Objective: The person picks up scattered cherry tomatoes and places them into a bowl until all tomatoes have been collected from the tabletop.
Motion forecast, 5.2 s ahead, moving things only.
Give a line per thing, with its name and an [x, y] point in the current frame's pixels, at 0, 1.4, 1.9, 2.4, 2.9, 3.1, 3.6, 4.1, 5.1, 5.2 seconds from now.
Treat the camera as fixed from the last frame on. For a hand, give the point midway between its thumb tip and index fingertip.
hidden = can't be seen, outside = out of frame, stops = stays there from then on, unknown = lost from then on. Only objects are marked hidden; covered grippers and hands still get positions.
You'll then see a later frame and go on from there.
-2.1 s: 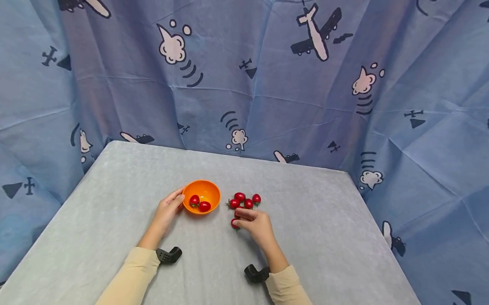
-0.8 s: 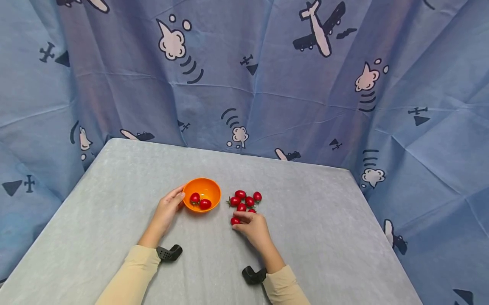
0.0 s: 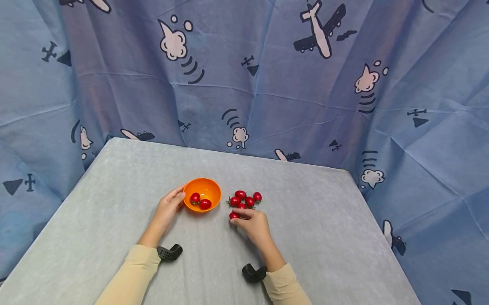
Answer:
red cherry tomato: [234, 217] [225, 199] [222, 195] [216, 191] [213, 189] [211, 187] [204, 185] [201, 184] [200, 190] [199, 190]
right hand: [240, 215] [232, 197] [228, 195] [223, 190] [220, 187] [218, 186] [211, 183] [208, 183] [206, 189] [205, 189]

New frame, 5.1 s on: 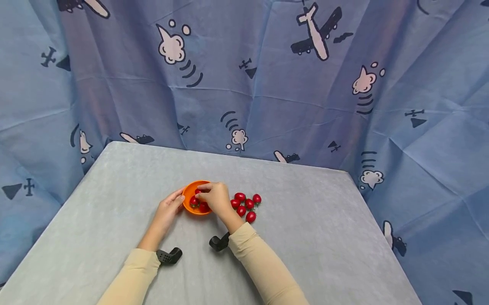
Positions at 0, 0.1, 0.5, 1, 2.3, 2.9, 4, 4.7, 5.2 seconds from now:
right hand: [205, 191] [204, 191] [205, 192] [205, 192] [205, 193] [208, 191] [240, 189] [250, 190] [256, 190]

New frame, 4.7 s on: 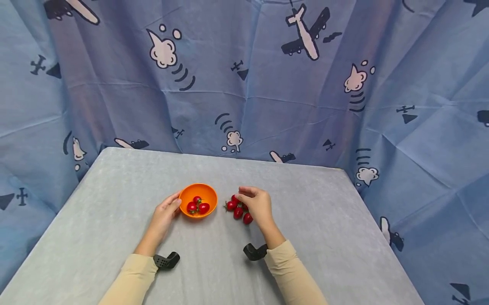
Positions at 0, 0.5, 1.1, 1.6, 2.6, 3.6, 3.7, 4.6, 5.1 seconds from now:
red cherry tomato: [254, 200] [254, 200] [254, 200] [254, 200] [254, 199] [253, 194] [253, 193] [235, 189] [229, 189]
right hand: [245, 191] [252, 191] [264, 186] [265, 190] [261, 195] [261, 191] [260, 190] [242, 187] [235, 185]

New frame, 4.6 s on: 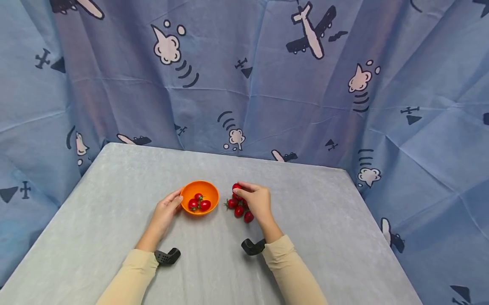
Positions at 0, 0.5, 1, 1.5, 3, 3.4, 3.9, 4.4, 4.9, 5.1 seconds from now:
red cherry tomato: [237, 187] [231, 187] [222, 188] [215, 187] [199, 190] [196, 190] [192, 191] stops
right hand: [244, 185] [237, 184] [229, 184] [222, 184] [205, 187] [202, 188] [199, 188] stops

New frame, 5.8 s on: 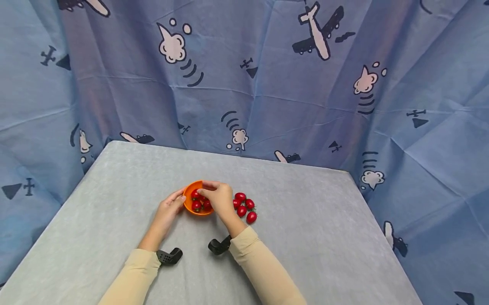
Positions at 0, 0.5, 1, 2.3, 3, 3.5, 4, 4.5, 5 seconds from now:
red cherry tomato: [251, 218] [251, 218] [251, 218] [251, 218] [252, 216] [251, 216] [254, 215] [251, 209] [242, 203]
right hand: [209, 186] [229, 187] [252, 193] [263, 211] [259, 213] [258, 213] [261, 212] [258, 206] [249, 201]

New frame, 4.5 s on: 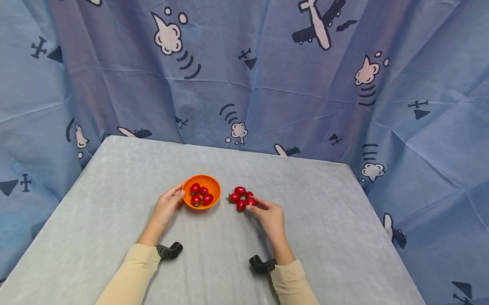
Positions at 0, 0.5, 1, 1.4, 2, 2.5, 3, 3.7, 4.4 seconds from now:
red cherry tomato: [251, 203] [242, 198] [233, 193] [225, 189] [214, 188] [210, 189] [204, 190] [197, 192] [194, 194]
right hand: [258, 200] [248, 196] [240, 191] [231, 187] [220, 186] [215, 188] [209, 189] [203, 192] [199, 193]

